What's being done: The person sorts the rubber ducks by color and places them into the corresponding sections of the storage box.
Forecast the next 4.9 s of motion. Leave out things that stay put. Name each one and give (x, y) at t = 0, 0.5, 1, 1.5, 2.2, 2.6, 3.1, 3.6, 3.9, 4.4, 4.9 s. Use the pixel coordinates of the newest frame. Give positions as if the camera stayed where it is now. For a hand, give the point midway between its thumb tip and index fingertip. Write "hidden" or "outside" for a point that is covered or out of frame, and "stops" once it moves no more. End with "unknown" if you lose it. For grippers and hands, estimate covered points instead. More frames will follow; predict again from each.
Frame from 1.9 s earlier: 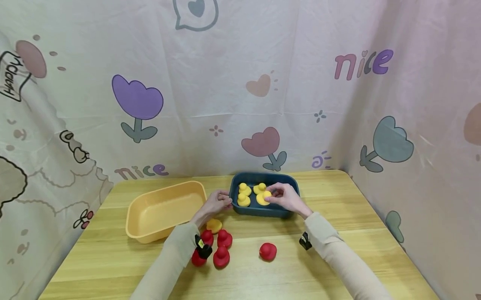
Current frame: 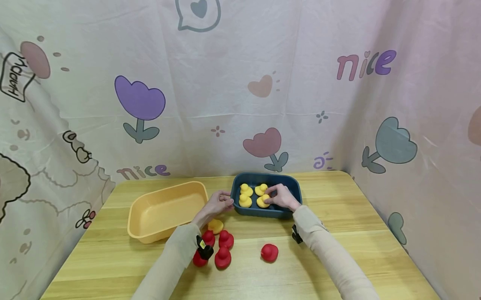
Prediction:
yellow rubber duck: (216, 226) (216, 226) (216, 226) (216, 226) (216, 226) (214, 225) (218, 224) (235, 216) (249, 210) (263, 202) (272, 197)
left hand: (227, 200) (227, 200) (226, 199) (212, 192) (190, 187) (190, 189) (194, 189) (203, 189) (213, 192) (223, 199) (226, 199)
right hand: (260, 200) (260, 200) (260, 200) (248, 204) (211, 221) (206, 224) (209, 224) (227, 215) (243, 209) (258, 201) (269, 195)

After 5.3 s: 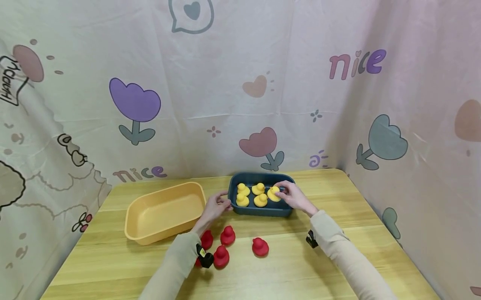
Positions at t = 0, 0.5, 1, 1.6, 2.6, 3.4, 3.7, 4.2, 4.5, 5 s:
dark blue plastic tray: (263, 195) (263, 195) (263, 195) (263, 195) (263, 195) (272, 195) stops
left hand: (224, 198) (224, 198) (224, 199) (224, 199) (224, 199) (234, 198) (230, 198) (189, 195) (144, 202) (113, 228)
right hand: (270, 192) (271, 194) (271, 194) (271, 195) (270, 194) (280, 192) (281, 191) (270, 198) (267, 208) (265, 221)

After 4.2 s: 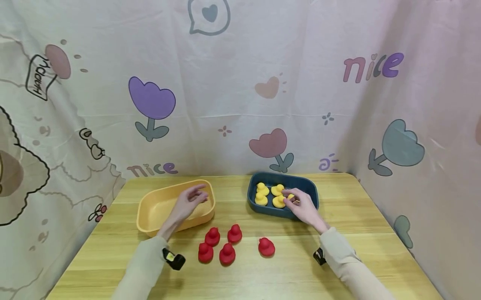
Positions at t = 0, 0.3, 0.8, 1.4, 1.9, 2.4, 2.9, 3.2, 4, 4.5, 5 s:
yellow plastic tray: (176, 208) (176, 208) (177, 207) (192, 203) (207, 199) (211, 200) stops
red rubber duck: (266, 247) (266, 247) (266, 247) (266, 247) (266, 247) (266, 247) (266, 247) (266, 246) (264, 243) (260, 235) (255, 226)
left hand: (199, 192) (156, 197) (127, 219) (149, 219) (165, 213) (169, 213) stops
right hand: (279, 199) (275, 208) (273, 221) (275, 229) (272, 236) (263, 240) (259, 246) (260, 247) (258, 245) (254, 235) (250, 226)

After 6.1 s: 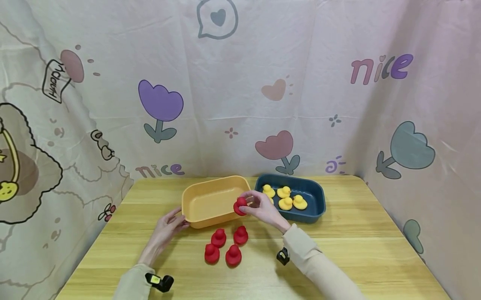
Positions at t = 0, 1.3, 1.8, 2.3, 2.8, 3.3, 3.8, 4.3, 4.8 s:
red rubber duck: (240, 206) (210, 204) (207, 208) stops
right hand: (234, 205) (202, 203) (198, 208) (198, 210) (205, 203) (238, 221) (235, 227) (234, 233) (234, 235)

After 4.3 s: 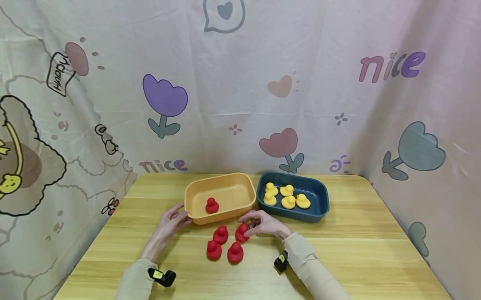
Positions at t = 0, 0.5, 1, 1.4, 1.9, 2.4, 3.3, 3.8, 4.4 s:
red rubber duck: (242, 232) (242, 233) (242, 232) (243, 230) (239, 222) (235, 213) (220, 197) (218, 191) (213, 190)
right hand: (236, 231) (237, 233) (237, 232) (237, 230) (234, 223) (230, 212) (213, 197) (212, 190) (207, 189)

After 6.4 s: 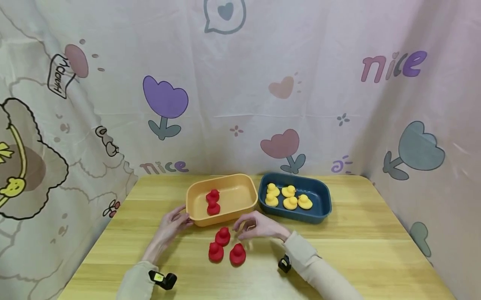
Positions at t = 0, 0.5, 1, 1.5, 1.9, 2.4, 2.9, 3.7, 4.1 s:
red rubber duck: (238, 255) (238, 255) (237, 254) (236, 254) (236, 255) (235, 252) (233, 239) (228, 214) (226, 202)
right hand: (231, 237) (232, 250) (232, 253) (231, 255) (231, 256) (231, 253) (228, 240) (224, 214) (221, 201)

